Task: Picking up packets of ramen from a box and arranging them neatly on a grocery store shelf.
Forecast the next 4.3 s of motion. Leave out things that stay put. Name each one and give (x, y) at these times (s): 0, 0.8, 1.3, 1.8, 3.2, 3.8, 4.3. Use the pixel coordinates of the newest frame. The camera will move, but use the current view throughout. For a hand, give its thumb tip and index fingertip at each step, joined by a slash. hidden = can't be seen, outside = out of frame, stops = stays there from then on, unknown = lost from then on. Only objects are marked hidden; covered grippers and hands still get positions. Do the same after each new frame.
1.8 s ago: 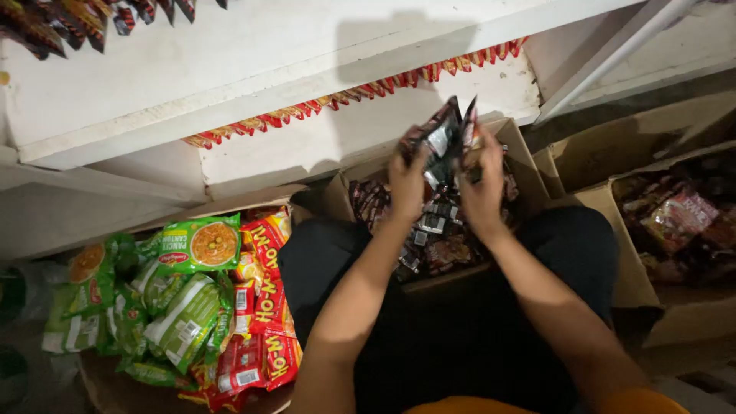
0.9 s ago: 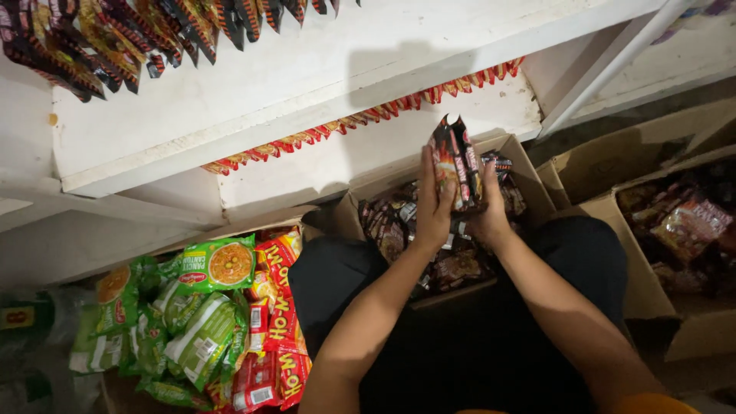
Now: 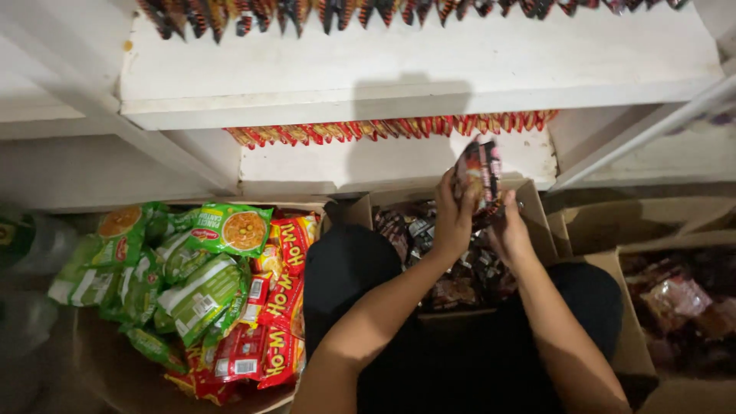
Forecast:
first pair of black ramen packets: (478, 178) (368, 131) (569, 82) (705, 12) hidden hidden hidden
left hand: (470, 191)/(451, 168) (364, 211)/(341, 158) (538, 149)/(535, 92) (681, 72)/(675, 23) (541, 206)/(551, 168) (495, 218)/(500, 193) (485, 218)/(484, 196)
right hand: (516, 190)/(485, 181) (373, 206)/(399, 133) (538, 157)/(596, 103) (698, 58)/(726, 20) (519, 206)/(519, 199) (449, 283)/(447, 274) (473, 277)/(472, 260)

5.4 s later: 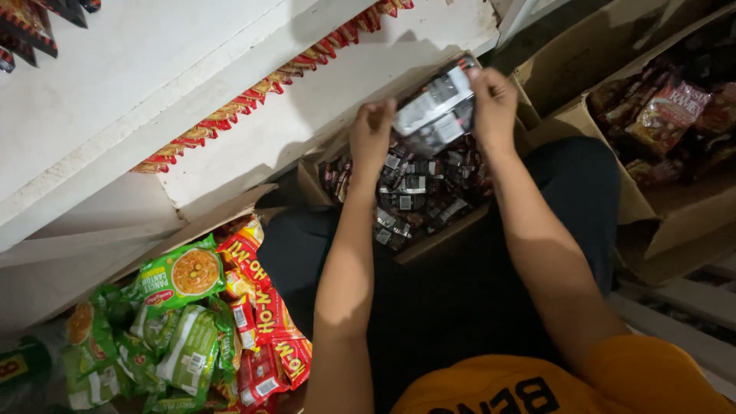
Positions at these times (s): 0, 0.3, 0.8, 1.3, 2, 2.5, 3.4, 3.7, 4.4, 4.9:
second pair of black ramen packets: (437, 109) (450, 114) (420, 94) (398, 85) (369, 68) (411, 75) (397, 90) (419, 68) (408, 72) (416, 48)
left hand: (388, 101)/(382, 107) (396, 108)/(389, 102) (401, 103)/(393, 91) (358, 93)/(378, 78) (382, 81)/(355, 77) (422, 99)/(394, 77) (349, 83)/(372, 76) (429, 107)/(396, 76) (435, 105)/(386, 71) (417, 106)/(386, 66)
right hand: (467, 73)/(463, 89) (494, 68)/(493, 87) (467, 88)/(460, 105) (438, 173)/(445, 166) (467, 81)/(479, 57) (437, 86)/(428, 70) (427, 76)/(424, 67) (456, 64)/(439, 65) (448, 74)/(445, 65) (434, 95)/(450, 44)

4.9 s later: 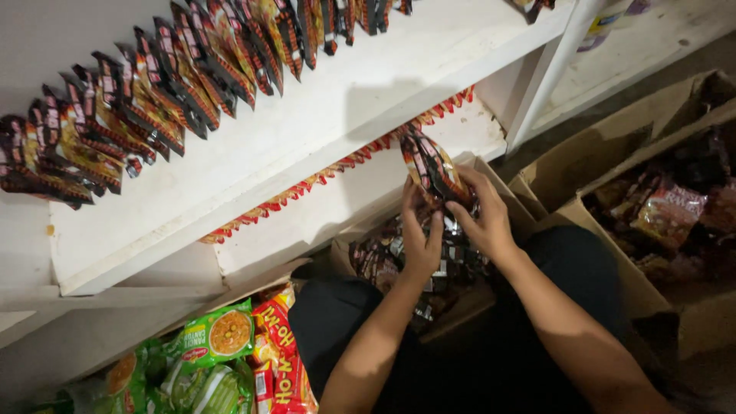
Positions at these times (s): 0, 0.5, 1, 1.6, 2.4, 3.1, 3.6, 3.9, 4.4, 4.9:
second pair of black ramen packets: (435, 170) (452, 111) outside outside outside stops
third pair of black ramen packets: hidden hidden hidden hidden hidden hidden hidden hidden (443, 227) (420, 201)
left hand: (436, 211)/(410, 179) (452, 165)/(426, 133) (490, 20)/outside (509, 14)/outside (466, 131)/(471, 89) (411, 223)/(408, 206) (414, 223)/(410, 206) (416, 221)/(412, 205) (413, 221)/(407, 202) (409, 210)/(397, 204)
right hand: (451, 203)/(462, 167) (470, 160)/(496, 141) (502, 12)/outside outside (494, 93)/(492, 88) (454, 249)/(460, 242) (450, 231)/(455, 233) (453, 240)/(459, 229) (454, 207)/(457, 205) (460, 193)/(457, 194)

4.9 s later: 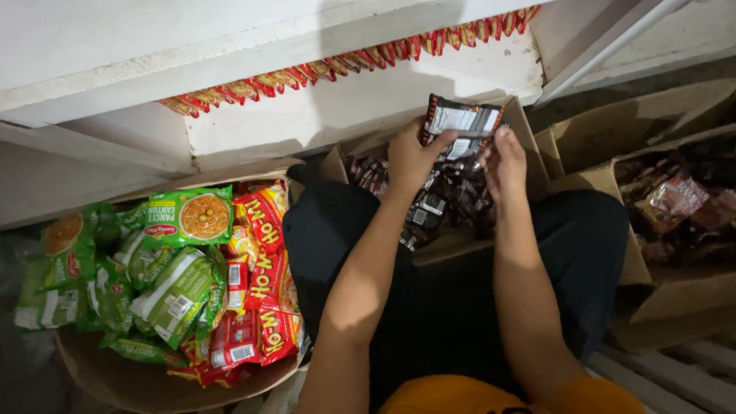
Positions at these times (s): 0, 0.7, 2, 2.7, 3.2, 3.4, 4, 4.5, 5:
third pair of black ramen packets: (461, 127) (439, 98) (469, 154) (471, 156) (427, 137) (428, 143) (424, 144) (444, 126) (490, 96)
left hand: (457, 132)/(438, 123) (422, 110)/(405, 102) (475, 158)/(428, 99) (475, 180)/(445, 103) (438, 134)/(419, 113) (407, 112)/(411, 114) (383, 118)/(392, 119) (398, 116)/(406, 111) (467, 118)/(444, 59)
right hand: (501, 130)/(497, 129) (468, 163)/(478, 167) (477, 130)/(481, 123) (468, 145)/(472, 139) (424, 174)/(434, 120) (420, 203)/(431, 127) (442, 191)/(427, 128) (444, 175)/(467, 107) (500, 167)/(526, 82)

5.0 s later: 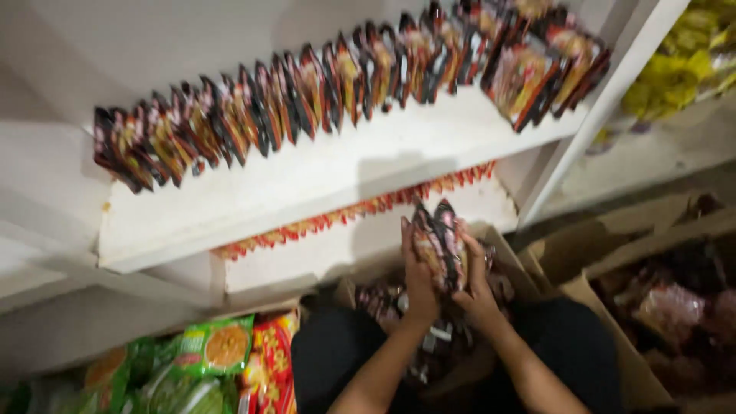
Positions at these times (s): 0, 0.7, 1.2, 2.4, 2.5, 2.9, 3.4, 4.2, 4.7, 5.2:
third pair of black ramen packets: (439, 245) (484, 104) (484, 94) hidden hidden hidden hidden hidden hidden hidden
left hand: (423, 262)/(406, 224) (474, 117)/(459, 97) (481, 126)/(462, 92) (423, 274)/(410, 250) (420, 271)/(409, 249) (430, 266)/(425, 250) (432, 266)/(427, 250) (454, 284)/(433, 246) (435, 258)/(428, 249) (420, 248)/(410, 240)
right hand: (456, 296)/(464, 233) (524, 115)/(525, 103) (507, 120)/(520, 107) (470, 275)/(467, 271) (462, 313)/(462, 310) (477, 339)/(483, 331) (476, 316)/(477, 313) (481, 250)/(472, 235) (462, 249)/(461, 243) (470, 243)/(464, 252)

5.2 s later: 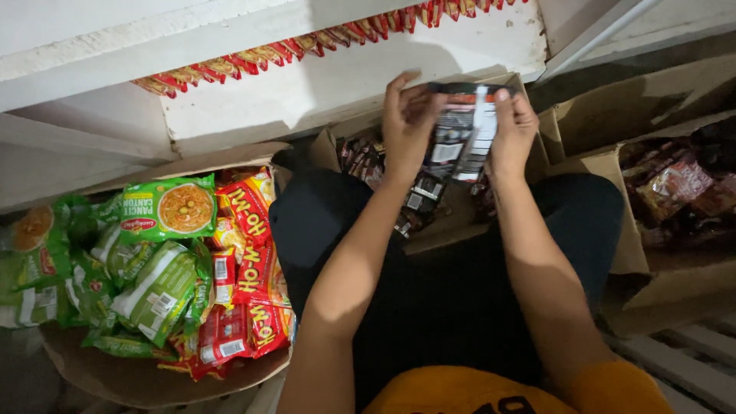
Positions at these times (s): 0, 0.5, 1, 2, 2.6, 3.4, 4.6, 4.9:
black Nissin ramen packet: (463, 131) (451, 99) (501, 84) (422, 74) (454, 134) (405, 82) (426, 100) (406, 86)
black Nissin ramen packet: hidden hidden hidden hidden (533, 99) (453, 96) (481, 130) (473, 146)
left hand: (442, 96)/(428, 81) (445, 100)/(426, 85) (453, 130)/(442, 107) (415, 91)/(396, 80) (457, 114)/(463, 119) (429, 115)/(412, 107) (440, 125)/(430, 123) (427, 113)/(416, 112)
right hand: (503, 93)/(492, 105) (466, 114)/(462, 101) (521, 98)/(507, 88) (426, 151)/(430, 146) (561, 104)/(564, 80) (558, 97)/(554, 94) (485, 133)/(489, 116) (481, 136)/(481, 124)

